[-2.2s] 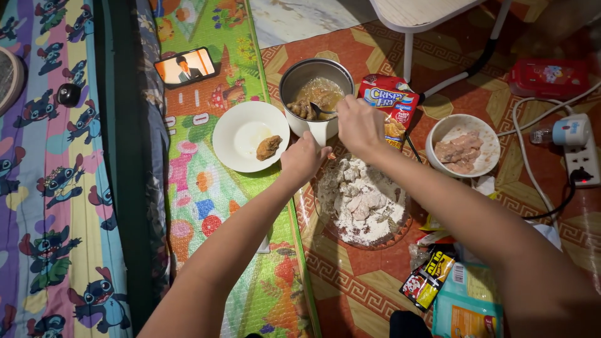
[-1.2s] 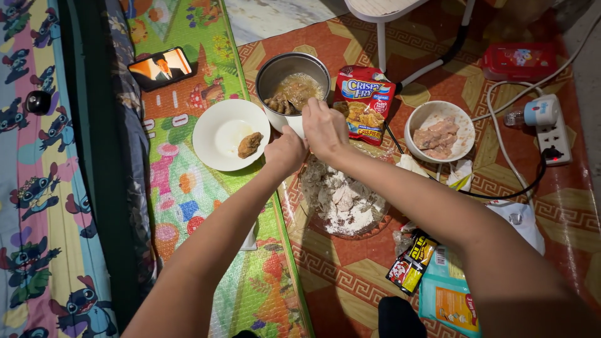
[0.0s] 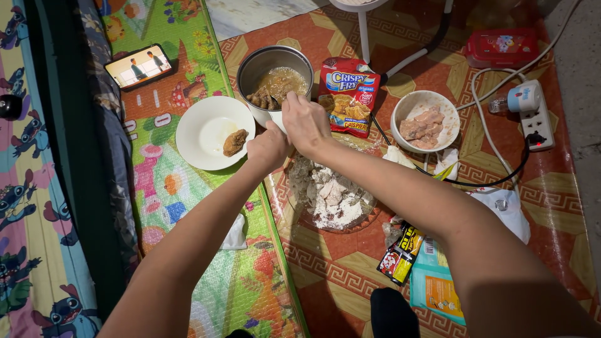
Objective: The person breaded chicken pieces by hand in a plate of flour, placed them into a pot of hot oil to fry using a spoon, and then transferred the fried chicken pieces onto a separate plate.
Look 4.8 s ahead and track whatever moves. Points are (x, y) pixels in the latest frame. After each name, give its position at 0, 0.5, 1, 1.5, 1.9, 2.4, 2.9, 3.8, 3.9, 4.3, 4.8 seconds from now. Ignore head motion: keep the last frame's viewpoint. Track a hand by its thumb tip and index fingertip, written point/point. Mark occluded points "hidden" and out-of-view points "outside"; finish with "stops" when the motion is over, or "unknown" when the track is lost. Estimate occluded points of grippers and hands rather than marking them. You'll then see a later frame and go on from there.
metal spoon: (276, 100) (276, 101) (276, 102) (275, 101) (275, 102) (284, 100) (269, 91) (214, 137) (218, 128) (292, 84) (286, 73)
dark brown fried chicken piece: (262, 99) (262, 99) (262, 99) (261, 99) (261, 99) (261, 96) (243, 84) (207, 155) stops
left hand: (287, 135)/(270, 134) (288, 136)/(270, 134) (291, 136)/(270, 133) (291, 136)/(270, 134) (291, 134)/(270, 134) (294, 137)/(271, 144) (195, 140)/(187, 141) (171, 146)/(168, 146) (174, 142)/(173, 143) (257, 125)/(248, 134) (294, 129)/(273, 132)
right hand: (293, 125)/(290, 112) (292, 124)/(291, 112) (293, 127)/(291, 114) (292, 127)/(290, 113) (293, 128)/(291, 113) (303, 101)/(301, 100) (291, 85)/(291, 86) (239, 137)/(234, 132) (247, 126)/(241, 122) (312, 68)/(308, 59) (303, 88)/(302, 80)

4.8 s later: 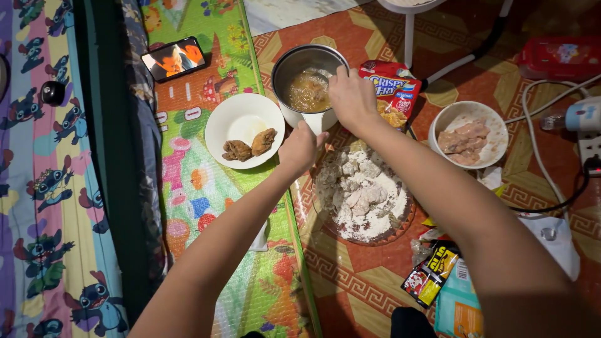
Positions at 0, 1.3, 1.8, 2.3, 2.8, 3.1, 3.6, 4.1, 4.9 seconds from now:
metal spoon: (324, 76) (324, 89) (323, 78) (335, 74) (334, 86) (305, 97) (253, 148) (249, 157) (248, 149)
golden chicken piece: (310, 88) (299, 96) (300, 93) (298, 107) stops
left hand: (327, 134)/(305, 135) (325, 141)/(302, 142) (322, 143)/(303, 141) (313, 147)/(298, 139) (303, 159)/(288, 152) (283, 170)/(272, 173) (244, 183)/(238, 183) (251, 181)/(243, 182) (321, 167)/(309, 169)
right hand: (340, 92)/(339, 84) (354, 85)/(348, 76) (347, 82)/(341, 71) (370, 95)/(359, 80) (369, 111)/(363, 97) (330, 116)/(329, 113) (271, 164)/(272, 155) (263, 176)/(271, 163) (342, 166)/(344, 162)

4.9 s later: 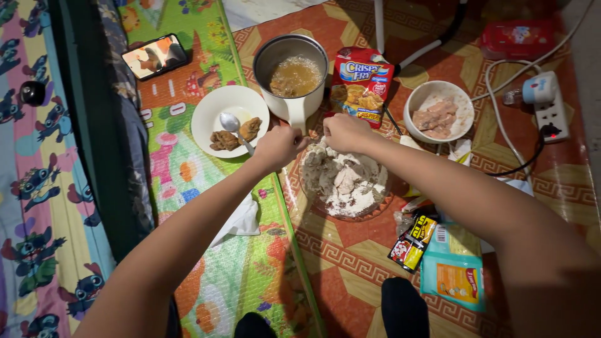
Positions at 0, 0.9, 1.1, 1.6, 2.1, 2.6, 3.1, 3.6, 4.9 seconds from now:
long floured chicken piece: (347, 179) (347, 179) (348, 179) (344, 179) (345, 173) (353, 149) (358, 136) (311, 59) hidden
left hand: (308, 141)/(298, 145) (303, 148)/(293, 152) (304, 155)/(295, 157) (304, 159)/(296, 160) (303, 159)/(294, 160) (300, 156)/(292, 157) (299, 151)/(290, 153) (288, 144)/(278, 148) (274, 164)/(267, 163)
right hand: (329, 140)/(331, 136) (340, 172)/(336, 159) (363, 183)/(344, 168) (345, 183)/(344, 180) (344, 175)/(347, 171) (364, 153)/(363, 144) (361, 135)/(360, 131) (313, 50)/(319, 44) (266, 100)/(268, 91)

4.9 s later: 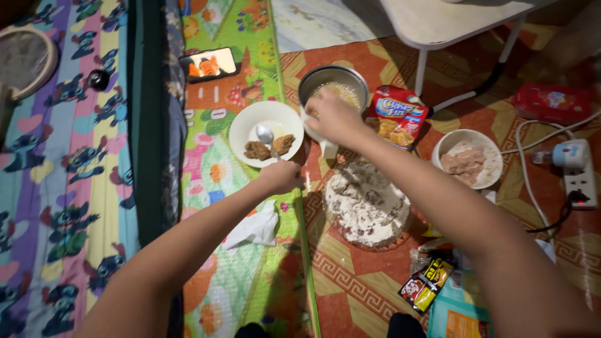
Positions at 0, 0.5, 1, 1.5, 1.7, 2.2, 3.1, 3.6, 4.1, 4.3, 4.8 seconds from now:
metal spoon: (269, 141) (270, 144) (272, 140) (336, 112) (384, 138) (397, 135) (301, 143) (282, 146) (277, 141) stops
left hand: (303, 182)/(296, 180) (261, 183)/(255, 184) (263, 186)/(257, 186) (312, 200)/(303, 201) (323, 204)/(318, 205) (334, 206)/(331, 202) (300, 190)/(298, 195) (287, 194)/(284, 196) (324, 199)/(317, 200) (329, 197)/(325, 195) (331, 194)/(326, 191)
right hand: (308, 121)/(311, 114) (276, 159)/(289, 156) (268, 143)/(274, 149) (357, 130)/(352, 134) (407, 151)/(407, 158) (426, 151)/(419, 151) (319, 163)/(316, 159) (283, 162)/(288, 164) (386, 180)/(387, 167) (380, 201)/(384, 182) (379, 196)/(384, 185)

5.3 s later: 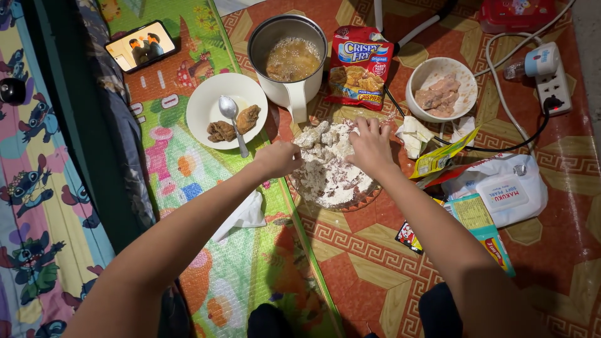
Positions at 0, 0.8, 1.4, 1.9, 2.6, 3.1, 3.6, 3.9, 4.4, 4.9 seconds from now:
small floured chicken piece: (348, 147) (337, 129) (309, 51) (279, 40) hidden hidden hidden hidden hidden hidden
left hand: (300, 164)/(296, 162) (298, 160)/(295, 158) (288, 140)/(286, 143) (282, 139)/(280, 143) (287, 146)/(282, 147) (287, 146)/(284, 145) (289, 147)/(286, 145) (291, 150)/(288, 149) stops
right hand: (348, 161)/(355, 143) (342, 141)/(350, 133) (324, 64)/(332, 58) (295, 50)/(293, 41) (333, 124)/(331, 118) (334, 146)/(333, 135) (339, 161)/(344, 145) (334, 159)/(345, 148) (334, 146)/(340, 138) (345, 150)/(350, 141)

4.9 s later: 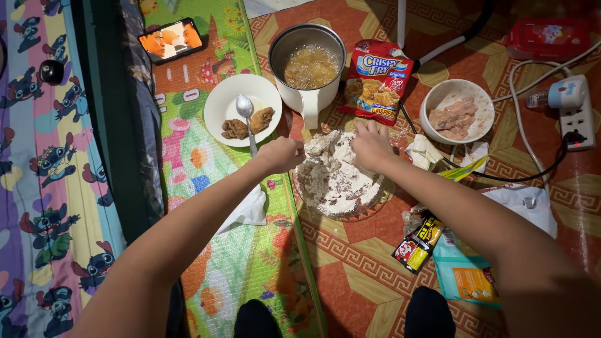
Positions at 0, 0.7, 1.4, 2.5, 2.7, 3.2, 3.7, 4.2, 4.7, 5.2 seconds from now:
small floured chicken piece: (351, 149) (329, 67) hidden hidden hidden hidden hidden hidden hidden hidden
round floured chicken piece: hidden hidden hidden (325, 167) (331, 164) (329, 169) (329, 169) (325, 160) (329, 146) (335, 156)
left hand: (301, 159)/(300, 156) (298, 153)/(296, 151) (290, 154)/(288, 151) (290, 168)/(288, 165) (290, 168)/(287, 165) (291, 168)/(289, 164) (297, 168)/(295, 164) stops
right hand: (356, 164)/(362, 156) (333, 74)/(337, 60) (327, 54)/(326, 48) (324, 179)/(337, 171) (335, 175)/(344, 165) (360, 155)/(365, 142) (350, 170)/(346, 152) (336, 178)/(328, 161) (332, 162)/(341, 139) (336, 166)/(332, 141)

